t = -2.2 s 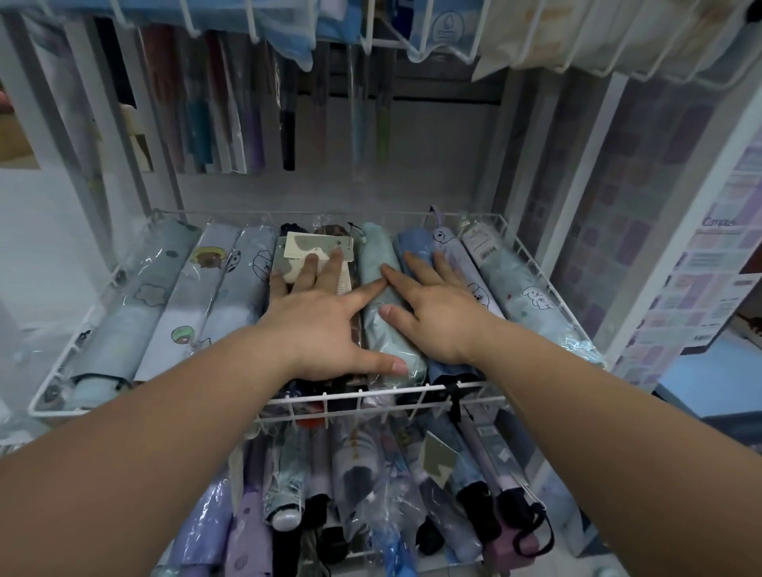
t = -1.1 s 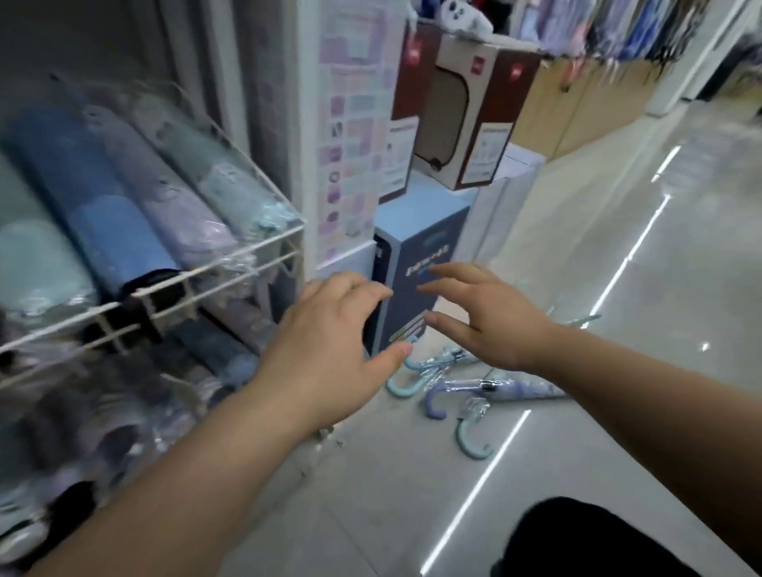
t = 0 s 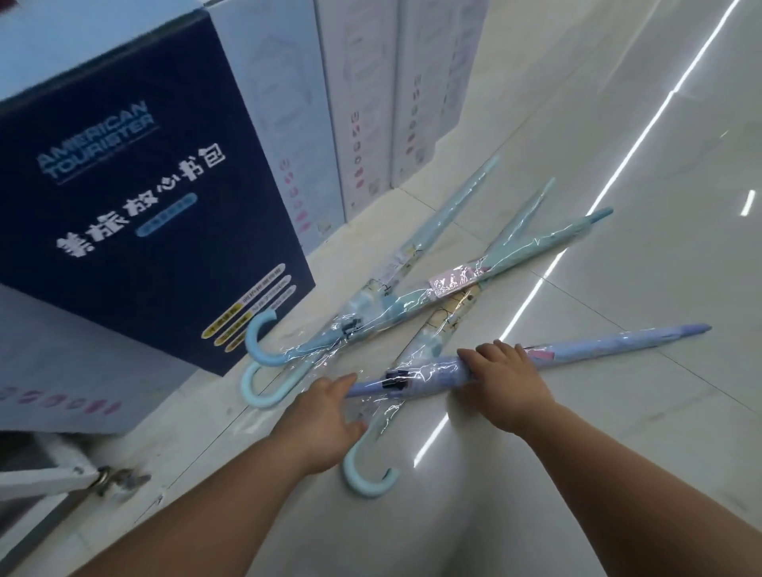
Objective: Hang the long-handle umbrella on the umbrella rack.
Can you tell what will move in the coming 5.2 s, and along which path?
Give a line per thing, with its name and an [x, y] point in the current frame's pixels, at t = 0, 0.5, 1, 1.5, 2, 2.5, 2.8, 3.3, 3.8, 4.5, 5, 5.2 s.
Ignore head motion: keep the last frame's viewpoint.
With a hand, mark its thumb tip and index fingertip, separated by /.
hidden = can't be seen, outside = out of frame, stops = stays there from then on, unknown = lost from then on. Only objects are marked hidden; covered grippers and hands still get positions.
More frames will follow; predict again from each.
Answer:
lavender-blue long-handle umbrella: [518, 360] [514, 380] [478, 462] hidden hidden hidden hidden hidden hidden hidden hidden hidden
left hand: [368, 418]/[352, 371] [355, 433]/[345, 382] [189, 562]/[155, 428] unknown
right hand: [462, 387]/[460, 354] [481, 394]/[476, 379] [410, 550]/[427, 496] unknown

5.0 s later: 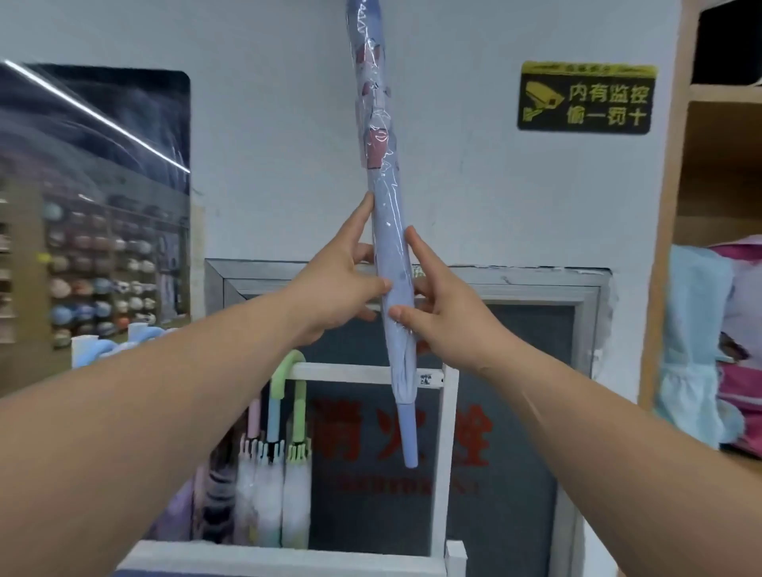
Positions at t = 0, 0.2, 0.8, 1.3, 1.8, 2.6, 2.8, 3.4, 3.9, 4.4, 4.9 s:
lavender-blue long-handle umbrella: [375, 107] [384, 64] [358, 32] [327, 143] [308, 194] [344, 250] [335, 269] [334, 314] [336, 353] [329, 399] [334, 417]
left hand: [391, 285]/[379, 191] [383, 250]/[377, 153] [355, 208]/[355, 120] [340, 284]/[325, 206] [337, 294]/[306, 240] [335, 319]/[335, 276] [338, 324]/[326, 269] [328, 318]/[325, 294] [343, 334]/[319, 267] [330, 322]/[327, 289] [340, 334]/[343, 303]
right hand: [393, 304]/[408, 221] [385, 266]/[402, 188] [358, 222]/[376, 152] [338, 300]/[354, 236] [338, 341]/[345, 273] [342, 327]/[357, 269] [342, 324]/[350, 274] [339, 321]/[346, 280] [337, 322]/[349, 278] [339, 321]/[342, 302] [340, 327]/[347, 294]

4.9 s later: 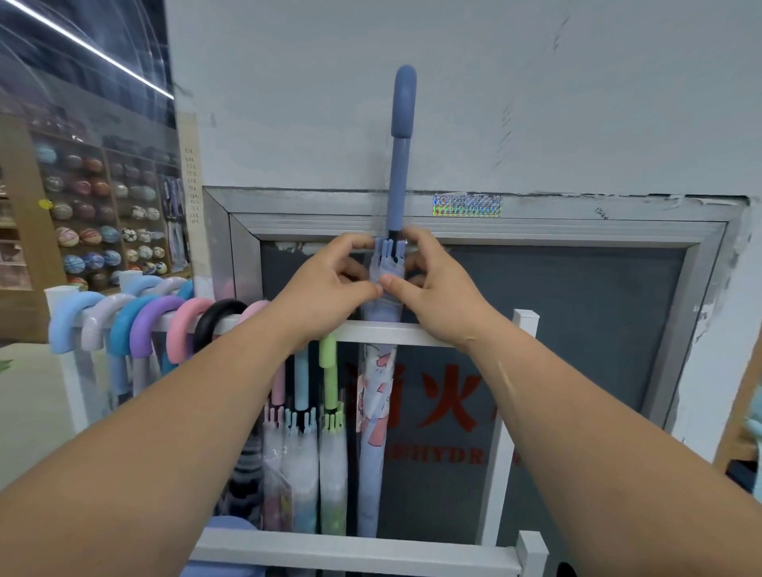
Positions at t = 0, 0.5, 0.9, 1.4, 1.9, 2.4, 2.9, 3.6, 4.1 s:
lavender-blue long-handle umbrella: [377, 387] [382, 403] [375, 425] [369, 456] [358, 497] [367, 506] [364, 516] [364, 516] hidden
left hand: [383, 286]/[387, 245] [383, 139]/[366, 97] [391, 186]/[386, 158] [379, 279]/[376, 235] [377, 357]/[385, 269] [341, 366]/[344, 294] [346, 374]/[326, 281] outside unknown
right hand: [383, 276]/[391, 233] [375, 289]/[379, 251] [371, 309]/[374, 281] [406, 261]/[401, 251] [376, 334]/[370, 307] [369, 340]/[362, 306] [394, 356]/[389, 300] outside unknown

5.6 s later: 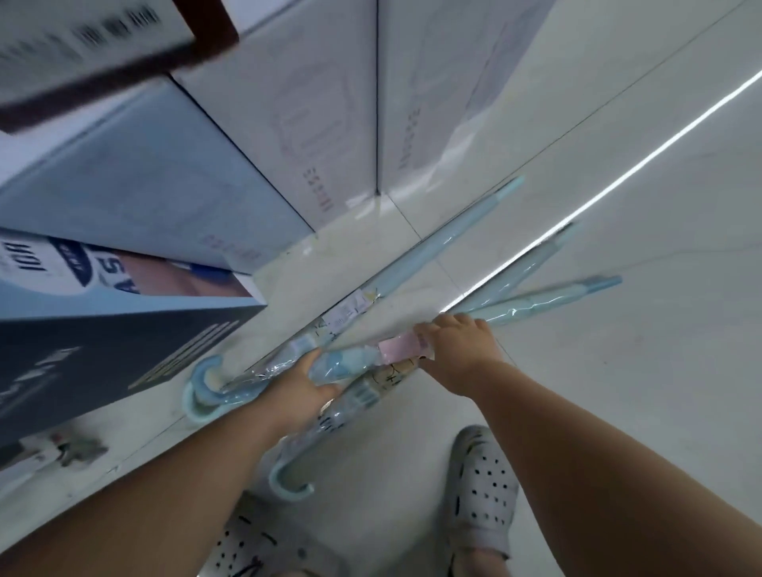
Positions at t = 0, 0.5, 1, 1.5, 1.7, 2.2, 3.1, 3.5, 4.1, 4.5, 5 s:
mint long-handle umbrella with pink print: [405, 346] [409, 366] [562, 458] hidden hidden hidden hidden hidden hidden hidden hidden
left hand: [337, 384]/[320, 345] [361, 401]/[342, 366] [513, 544]/[479, 435] unknown
right hand: [421, 357]/[418, 332] [421, 360]/[418, 346] [637, 516]/[654, 485] unknown

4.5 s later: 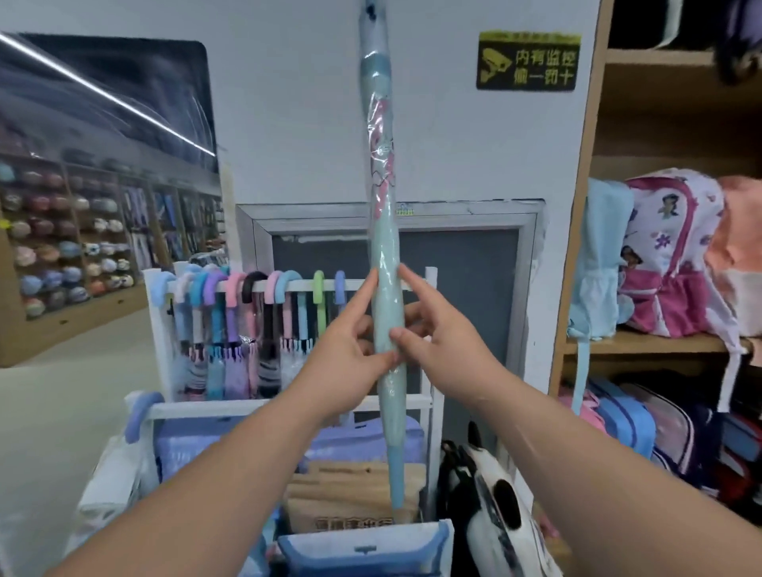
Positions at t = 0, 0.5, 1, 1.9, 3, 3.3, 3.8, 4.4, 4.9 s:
mint long-handle umbrella with pink print: [381, 173] [386, 155] [398, 82] [367, 58] [368, 161] [353, 187] [362, 219] [363, 251] [367, 268]
left hand: [400, 353]/[375, 270] [392, 302]/[384, 230] [384, 235]/[383, 166] [369, 202]/[364, 144] [366, 204]/[355, 164] [360, 221]/[345, 174] [366, 248]/[356, 201] [361, 217]/[350, 178] [369, 244]/[355, 196]
right hand: [393, 329]/[397, 263] [393, 268]/[398, 217] [389, 206]/[396, 152] [375, 175]/[381, 126] [366, 260]/[373, 204] [369, 246]/[365, 208] [360, 228]/[369, 179] [365, 252]/[371, 206] [364, 223]/[376, 182]

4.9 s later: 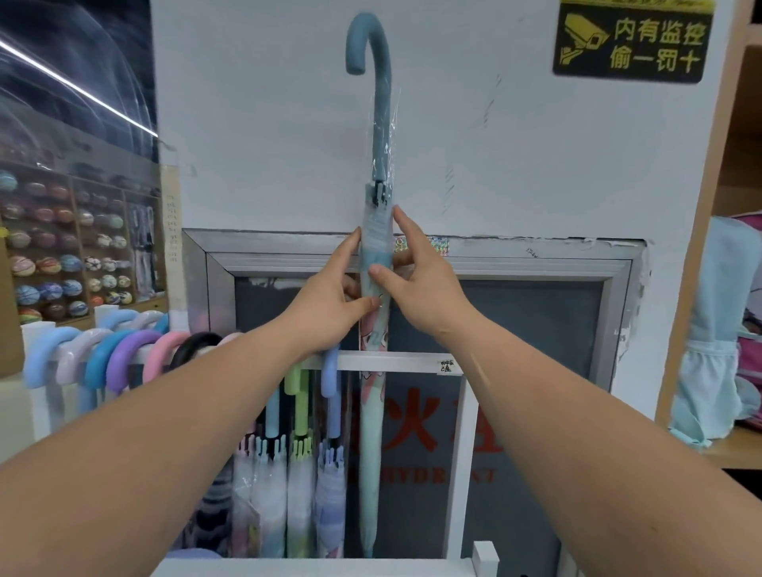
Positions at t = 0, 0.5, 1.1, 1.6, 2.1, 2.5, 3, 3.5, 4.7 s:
mint long-handle umbrella with pink print: [374, 339] [369, 399] [368, 414] [365, 441] [368, 486] [361, 520] [359, 523] [372, 541] hidden
left hand: [379, 297]/[362, 223] [362, 261]/[357, 216] [377, 301]/[371, 256] [378, 320]/[378, 269] [365, 344]/[371, 309] [335, 378]/[340, 325] [336, 381]/[340, 322] [343, 410]/[334, 333] unknown
right hand: [373, 266]/[395, 203] [368, 326]/[390, 245] [380, 263]/[376, 250] [381, 213]/[386, 178] [376, 285]/[377, 246] [353, 361]/[357, 320] [355, 380]/[357, 336] [399, 406]/[403, 343] unknown

